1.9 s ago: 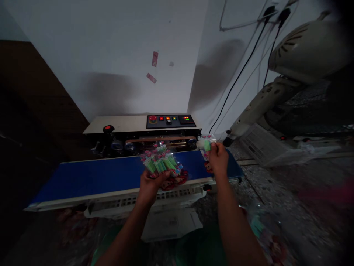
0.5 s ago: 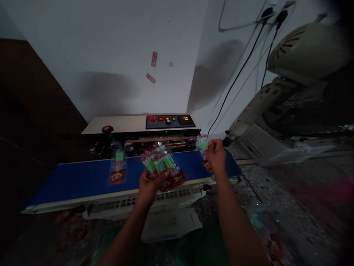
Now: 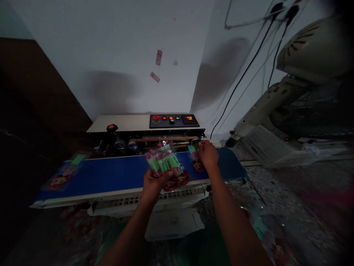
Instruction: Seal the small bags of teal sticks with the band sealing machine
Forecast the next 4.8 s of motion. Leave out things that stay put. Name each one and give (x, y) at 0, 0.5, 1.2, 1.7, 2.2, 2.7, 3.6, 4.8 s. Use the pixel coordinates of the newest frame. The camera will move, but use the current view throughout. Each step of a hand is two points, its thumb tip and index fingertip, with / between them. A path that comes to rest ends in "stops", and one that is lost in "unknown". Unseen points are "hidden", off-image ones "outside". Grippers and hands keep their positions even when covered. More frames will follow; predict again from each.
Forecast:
small bag of teal sticks: (195, 157) (162, 161) (90, 168) hidden hidden hidden hidden hidden
small bag of teal sticks: hidden (178, 158) (209, 154) (177, 158) (132, 163) (132, 163) hidden hidden
small bag of teal sticks: hidden hidden hidden hidden (177, 161) (204, 154) hidden (58, 175)
right hand: (200, 143)/(202, 143) (187, 154)/(185, 154) (215, 148)/(216, 148) (181, 156)/(179, 157) (184, 155)/(183, 156) (215, 145)/(213, 146) (179, 154)/(174, 155) (181, 159)/(175, 160)

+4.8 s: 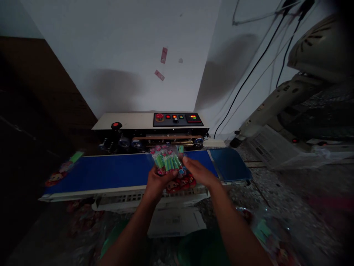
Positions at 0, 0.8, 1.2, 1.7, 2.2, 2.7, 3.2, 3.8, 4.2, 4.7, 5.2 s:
small bag of teal sticks: hidden (185, 156) (213, 156) (182, 160) (143, 164) (143, 164) hidden hidden hidden hidden hidden
small bag of teal sticks: hidden hidden hidden hidden hidden (185, 156) (209, 152) (200, 154) (174, 158) (129, 163) (129, 163)
small bag of teal sticks: hidden hidden hidden hidden hidden hidden hidden hidden (182, 158) (212, 153) (179, 157)
left hand: (177, 172)/(171, 164) (173, 169)/(171, 164) (176, 171)/(172, 168) (173, 169)/(170, 165) (173, 168)/(169, 162) (174, 169)/(171, 164) (174, 169)/(171, 166) (175, 171)/(172, 168) (173, 169)/(170, 165) (173, 170)/(170, 168) (171, 167)/(167, 163)
right hand: (184, 158)/(177, 159) (193, 152)/(189, 153) (218, 149)/(217, 149) (188, 151)/(183, 152) (185, 157)/(186, 160) (188, 154)/(189, 155) (218, 145)/(213, 146) (207, 145)/(207, 145) (189, 151)/(186, 153) (217, 148)/(217, 149) (180, 157)/(176, 156)

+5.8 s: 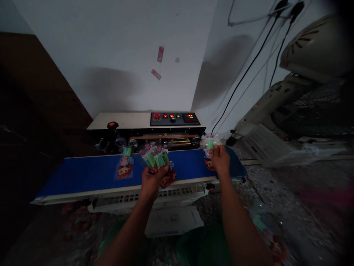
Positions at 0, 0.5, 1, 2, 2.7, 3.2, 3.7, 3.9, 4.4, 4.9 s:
bunch of small bags of green sticks: (158, 163) (160, 162) (158, 163) (158, 164) (162, 164) (159, 161) (162, 163) (166, 162) (161, 161) hidden
small bag of teal sticks: (210, 151) (190, 161) hidden hidden hidden hidden hidden hidden hidden hidden
small bag of teal sticks: hidden hidden (212, 149) hidden (87, 165) hidden hidden hidden hidden hidden
small bag of teal sticks: hidden hidden hidden (202, 146) (188, 158) (144, 161) (144, 161) (144, 161) hidden hidden
small bag of teal sticks: hidden hidden hidden hidden hidden (168, 160) (207, 152) (209, 153) (188, 151) (188, 151)
small bag of teal sticks: hidden hidden hidden hidden hidden hidden hidden hidden (170, 161) (210, 154)
right hand: (216, 146)/(213, 148) (186, 149)/(182, 149) (217, 145)/(215, 146) (206, 145)/(200, 144) (185, 150)/(183, 148) (176, 156)/(172, 155) (213, 146)/(211, 146) (215, 149)/(214, 149) (183, 152)/(179, 153) (215, 147)/(214, 148)

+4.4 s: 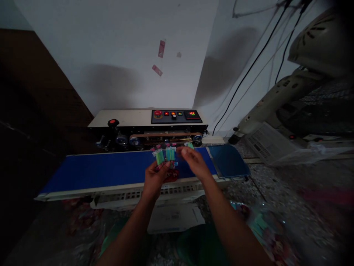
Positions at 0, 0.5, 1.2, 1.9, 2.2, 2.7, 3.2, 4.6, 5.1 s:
bunch of small bags of teal sticks: hidden hidden hidden hidden hidden hidden hidden (273, 259) (264, 251)
small bag of teal sticks: (171, 160) (212, 152) (173, 150) (173, 150) (173, 150) hidden hidden hidden hidden
small bag of teal sticks: hidden (162, 163) (165, 162) (201, 153) (178, 159) (178, 159) (178, 159) hidden hidden
left hand: (170, 164)/(169, 160) (171, 164)/(168, 161) (174, 167)/(171, 163) (170, 164)/(169, 160) (165, 162)/(164, 161) (76, 265)/outside outside outside outside
right hand: (185, 150)/(180, 151) (217, 145)/(216, 146) (175, 157)/(171, 158) (207, 145)/(207, 145) (206, 141)/(204, 140) (104, 261)/(93, 260) outside (273, 256)/(275, 245) (265, 251)/(266, 246)

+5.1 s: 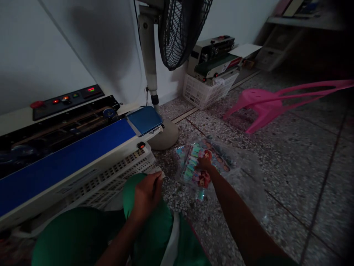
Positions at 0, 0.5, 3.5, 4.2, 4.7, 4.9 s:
bunch of small bags of teal sticks: (197, 166) (198, 165) (153, 121) (139, 111) (131, 108) (112, 114)
left hand: (160, 180)/(162, 174) (160, 180)/(163, 174) (150, 127)/(149, 118) (138, 115)/(131, 101) (128, 114)/(128, 105) (113, 127)/(112, 113)
right hand: (197, 165)/(199, 162) (195, 168)/(197, 163) (153, 132)/(154, 130) (138, 119)/(139, 115) (132, 117)/(134, 109) (117, 127)/(119, 113)

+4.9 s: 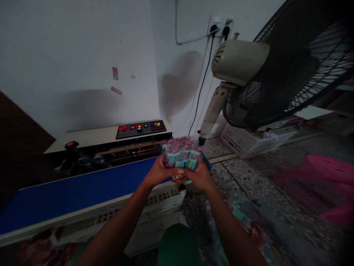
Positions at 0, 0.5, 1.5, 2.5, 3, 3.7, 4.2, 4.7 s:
bunch of small bags of teal sticks: (181, 157) (136, 170) (125, 172) (120, 171) (123, 173) (125, 172) (117, 172) (124, 172)
small bag of teal sticks: hidden hidden (172, 154) (115, 172) (79, 183) (79, 183) hidden hidden
small bag of teal sticks: hidden hidden hidden hidden (147, 152) (158, 162) (119, 171) (57, 186)
small bag of teal sticks: hidden hidden hidden hidden hidden hidden (134, 164) (160, 153)
left hand: (183, 173)/(182, 156) (144, 175)/(144, 166) (130, 177)/(128, 169) (127, 175)/(127, 167) (127, 175)/(127, 169) (130, 176)/(129, 170) (127, 173)/(127, 167) (130, 175)/(130, 170)
right hand: (180, 170)/(183, 155) (150, 166)/(148, 160) (179, 151)/(178, 150) (133, 160)/(133, 159) (157, 145)/(156, 145) (162, 148)/(164, 148) (138, 155)/(139, 157) (165, 148)/(165, 149)

